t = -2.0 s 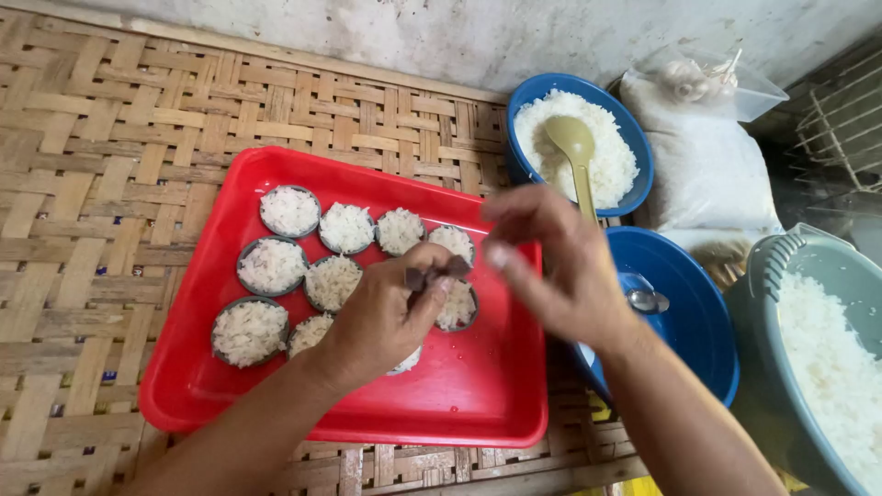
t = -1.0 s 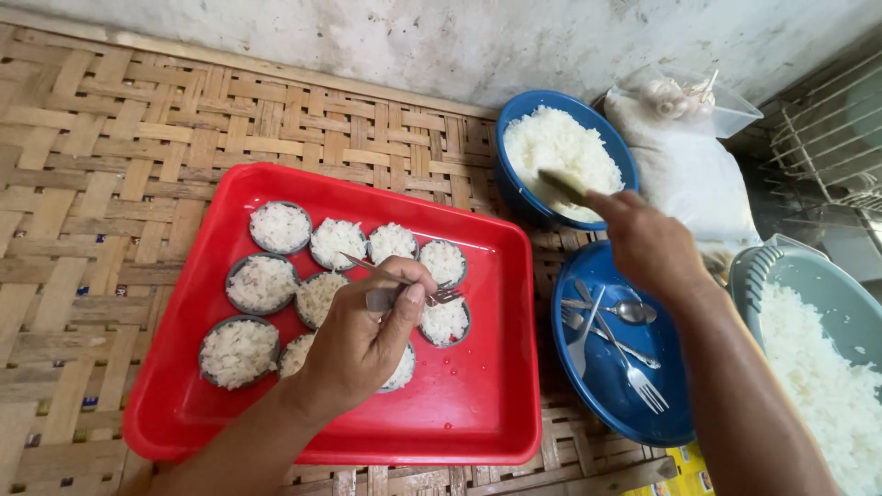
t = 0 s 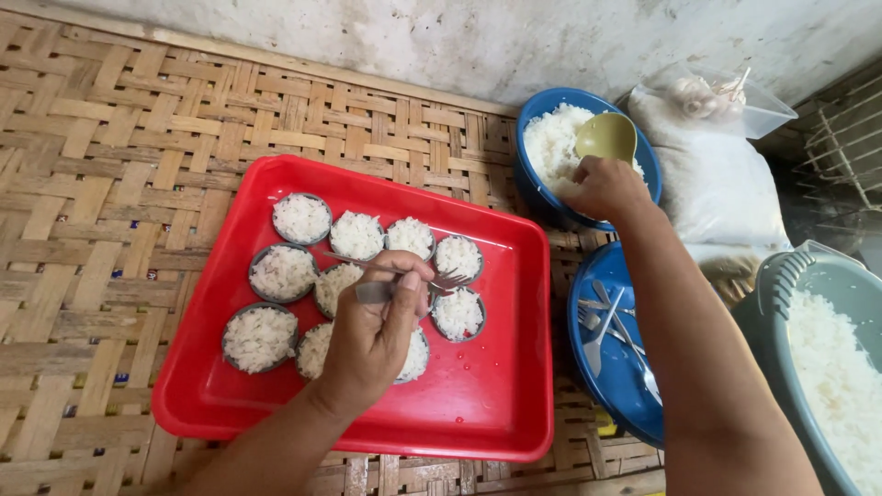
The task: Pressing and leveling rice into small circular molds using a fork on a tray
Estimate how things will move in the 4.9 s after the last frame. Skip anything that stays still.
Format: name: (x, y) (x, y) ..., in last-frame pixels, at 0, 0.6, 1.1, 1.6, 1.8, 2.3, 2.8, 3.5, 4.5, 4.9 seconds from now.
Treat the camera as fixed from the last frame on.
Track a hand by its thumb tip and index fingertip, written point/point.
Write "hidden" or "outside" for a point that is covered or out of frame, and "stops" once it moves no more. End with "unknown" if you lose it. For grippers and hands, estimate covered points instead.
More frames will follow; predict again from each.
red plastic tray: (361, 311) (377, 307) (390, 293) stops
metal fork: (393, 270) (313, 223) (377, 272) (318, 223) (327, 210) (359, 223) (353, 228) (354, 232) (353, 229) (369, 226)
metal fork: (402, 288) (321, 244) (370, 284) (324, 241) (333, 229) (379, 251) (371, 253) (371, 256) (371, 254) (385, 255)
left hand: (410, 276)/(433, 278) (334, 233)/(342, 267) (377, 272)/(398, 279) (334, 227)/(354, 235) (343, 215)/(363, 224) (394, 235)/(415, 245) (380, 235)/(406, 246) (382, 239)/(405, 249) (379, 239)/(402, 249) (399, 240)/(419, 247)
right hand: (560, 191)/(578, 186) (584, 194)/(584, 179) (527, 218)/(518, 175) (435, 263)/(425, 254) (451, 257)/(439, 247) (512, 183)/(506, 170) (576, 177)/(583, 183) (566, 195)/(573, 193) (497, 300)/(487, 295) (502, 284)/(493, 274)

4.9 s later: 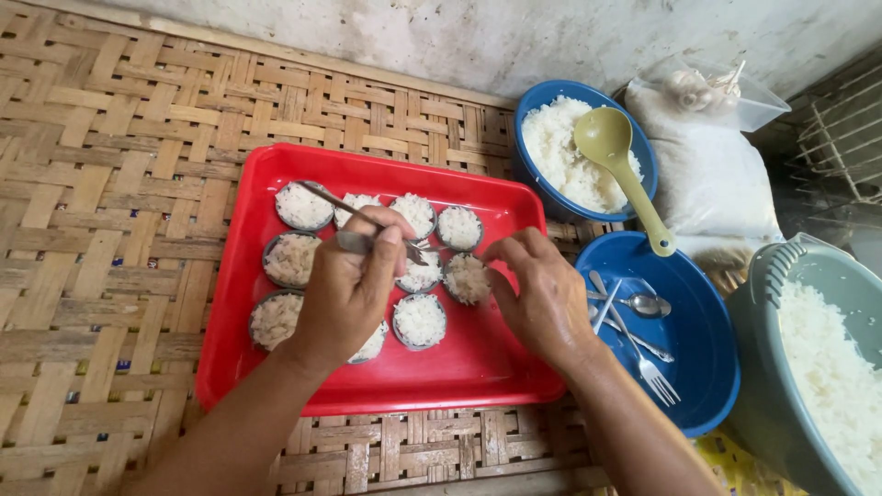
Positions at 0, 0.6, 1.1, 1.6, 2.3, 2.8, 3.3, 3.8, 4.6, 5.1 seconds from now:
metal fork: (361, 216) (396, 177) (492, 215) (514, 237) (512, 274) (511, 269) (506, 264) (521, 264) (507, 270) (501, 265)
metal fork: (378, 247) (401, 218) (454, 244) (351, 216) (396, 242) (388, 244) (385, 245) (402, 255) stops
left hand: (392, 230)/(412, 238) (417, 206)/(414, 256) (455, 248)/(458, 268) (376, 224)/(378, 205) (413, 245)/(418, 248) (401, 246)/(407, 257) (397, 244)/(405, 262) (411, 256)/(420, 262) (405, 253)/(416, 261) (404, 250)/(413, 258)
right hand: (498, 275)/(489, 265) (486, 281)/(473, 270) (476, 224)/(471, 233) (546, 235)/(521, 221) (540, 258)/(525, 257) (540, 254)/(528, 256) (540, 252)/(527, 253) (558, 255)/(541, 254) (531, 257)/(514, 260) (522, 255)/(504, 256)

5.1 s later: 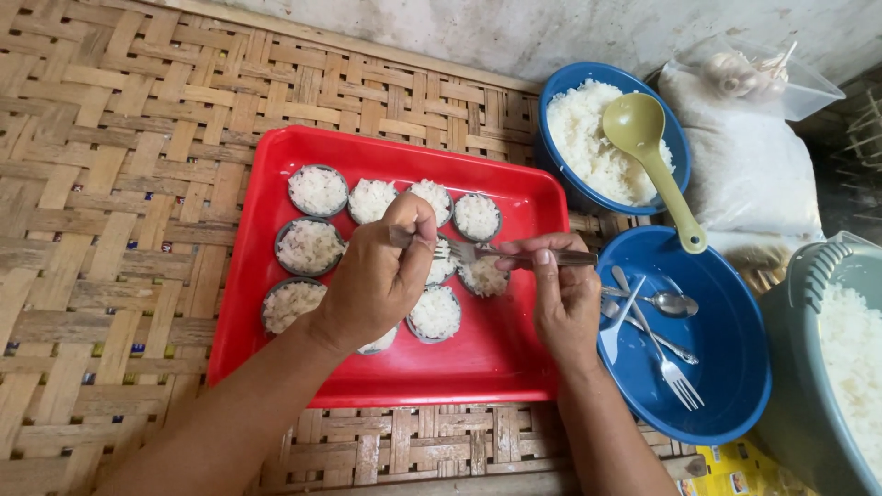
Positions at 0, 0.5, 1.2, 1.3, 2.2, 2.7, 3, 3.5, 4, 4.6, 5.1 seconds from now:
metal fork: (521, 255) (529, 258) (522, 252) (522, 254) (527, 249) (522, 255) (516, 249) (503, 261) (502, 261) (481, 253) (481, 250)
metal fork: (413, 241) (417, 244) (405, 238) (404, 237) (408, 238) (402, 239) (373, 223) (384, 226) (386, 227) (363, 228) (386, 237)
left hand: (420, 237)/(429, 246) (423, 240)/(434, 249) (411, 232)/(420, 239) (409, 230)/(418, 239) (415, 234)/(425, 241) (414, 234)/(423, 243) (385, 216)/(392, 225) (391, 221)/(400, 228) (396, 223)/(403, 229) (373, 216)/(379, 228) (395, 229)/(401, 240)
right hand: (544, 246)/(525, 246) (562, 245)/(543, 245) (554, 244)/(538, 245) (556, 244)/(539, 246) (557, 240)/(541, 238) (549, 243)/(532, 246) (550, 239)/(533, 238) (534, 250)/(518, 251) (533, 250)/(518, 250) (510, 241)/(494, 242) (507, 239)/(491, 239)

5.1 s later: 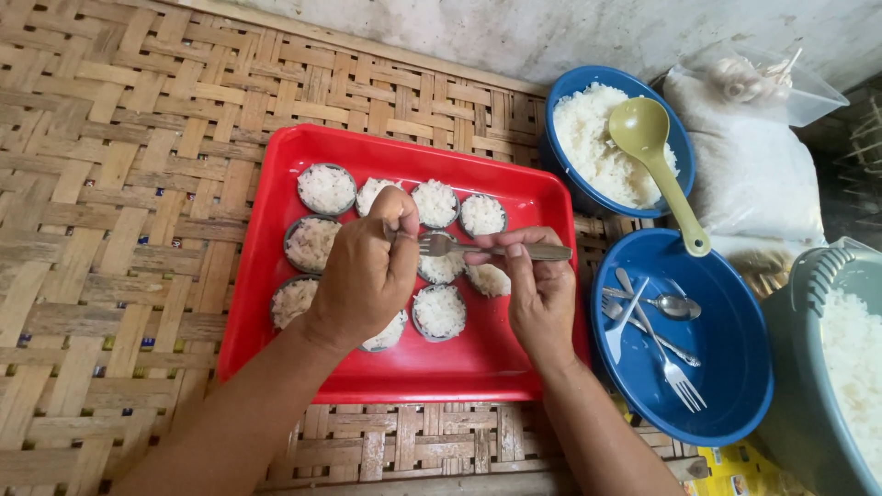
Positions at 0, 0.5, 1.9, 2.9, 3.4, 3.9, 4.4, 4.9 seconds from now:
metal fork: (491, 249) (513, 255) (572, 289) (567, 307) (573, 307) (568, 308) (572, 297) (584, 294)
metal fork: (398, 234) (400, 233) (481, 256) (468, 253) (474, 255) (479, 262) (481, 257) (491, 256)
left hand: (408, 227)/(413, 238) (407, 231)/(413, 239) (491, 255)/(499, 260) (479, 256)/(490, 256) (489, 259)/(494, 262) (495, 267)/(497, 272) (490, 261)/(495, 258) (505, 265)/(502, 263)
right hand: (518, 239)/(502, 238) (547, 243)/(531, 242) (599, 284)/(583, 284) (584, 306)/(574, 301) (596, 302)/(589, 300) (588, 307)/(575, 304) (592, 297)/(584, 293) (605, 292)/(600, 289)

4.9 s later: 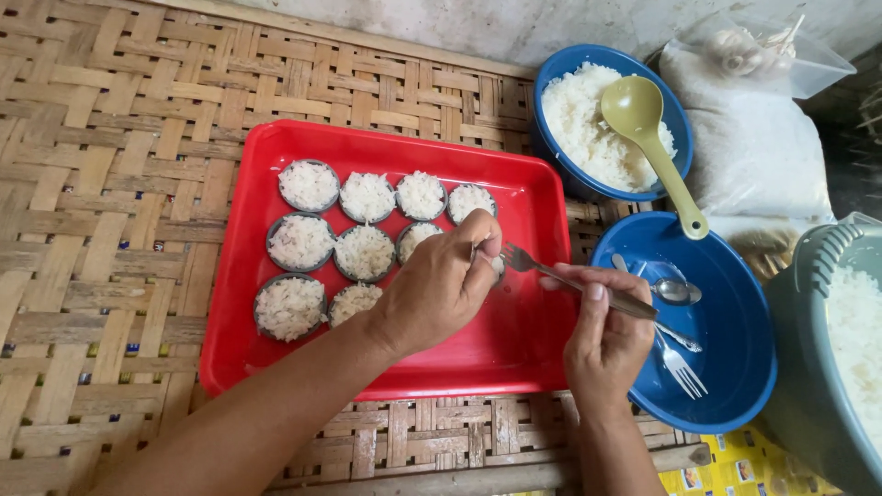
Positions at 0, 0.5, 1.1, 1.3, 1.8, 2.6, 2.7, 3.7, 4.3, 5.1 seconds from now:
metal fork: (573, 282) (577, 283) (562, 274) (565, 272) (557, 275) (549, 270) (555, 272) (550, 283) (552, 276) (537, 281)
metal fork: (477, 248) (485, 261) (473, 252) (473, 249) (463, 243) (456, 228) (454, 231) (443, 224) (439, 228) (421, 220)
left hand: (492, 256)/(488, 255) (496, 263)/(496, 262) (474, 248)/(487, 255) (475, 248)/(488, 252) (468, 239)/(481, 244) (465, 233)/(471, 222) (464, 235)/(470, 228) (454, 231)/(459, 223) (450, 233)/(454, 229) (434, 223)/(433, 216)
right hand: (595, 280)/(590, 277) (592, 281)/(589, 276) (588, 269)/(565, 270) (594, 271)/(578, 272) (565, 269)/(550, 280) (568, 264)/(551, 272) (588, 270)/(566, 275) (588, 276)/(567, 276) (590, 270)/(572, 270) (571, 275)/(550, 275)

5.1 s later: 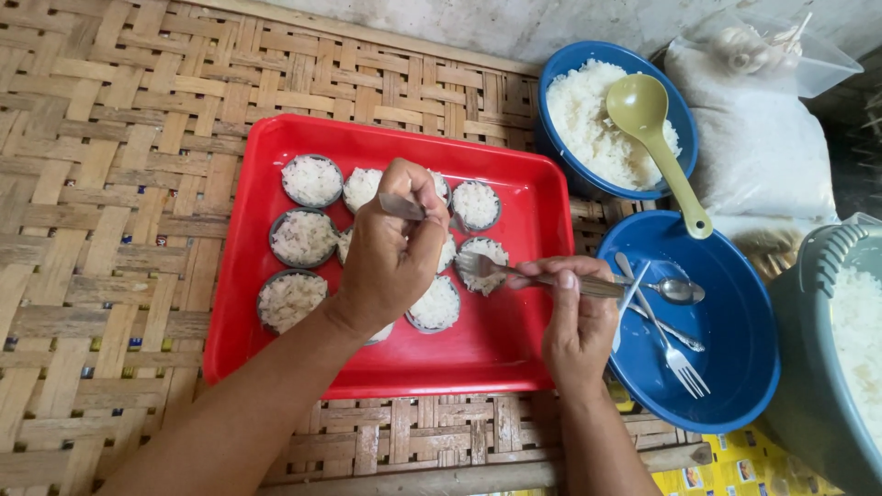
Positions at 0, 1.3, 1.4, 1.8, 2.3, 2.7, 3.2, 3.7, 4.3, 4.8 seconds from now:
metal fork: (537, 277) (562, 264) (568, 265) (562, 276) (568, 294) (561, 304) (553, 303) (565, 309) (567, 308) (558, 300)
metal fork: (420, 215) (471, 255) (474, 256) (468, 252) (455, 235) (451, 237) (452, 240) (455, 250) (444, 237) (443, 239)
left hand: (434, 218)/(433, 211) (479, 260)/(489, 263) (483, 262)/(491, 267) (478, 257)/(482, 261) (465, 245)/(470, 239) (467, 244)/(465, 241) (470, 247)/(469, 248) (472, 254)/(471, 260) (464, 243)/(463, 246) (459, 243)/(457, 242)
right hand: (572, 271)/(551, 271) (584, 252)/(569, 251) (594, 257)/(576, 255) (581, 270)/(567, 273) (583, 287)/(572, 293) (576, 301)/(578, 305) (563, 300)/(564, 304) (588, 309)/(589, 312) (601, 314)/(599, 303) (593, 299)/(588, 293)

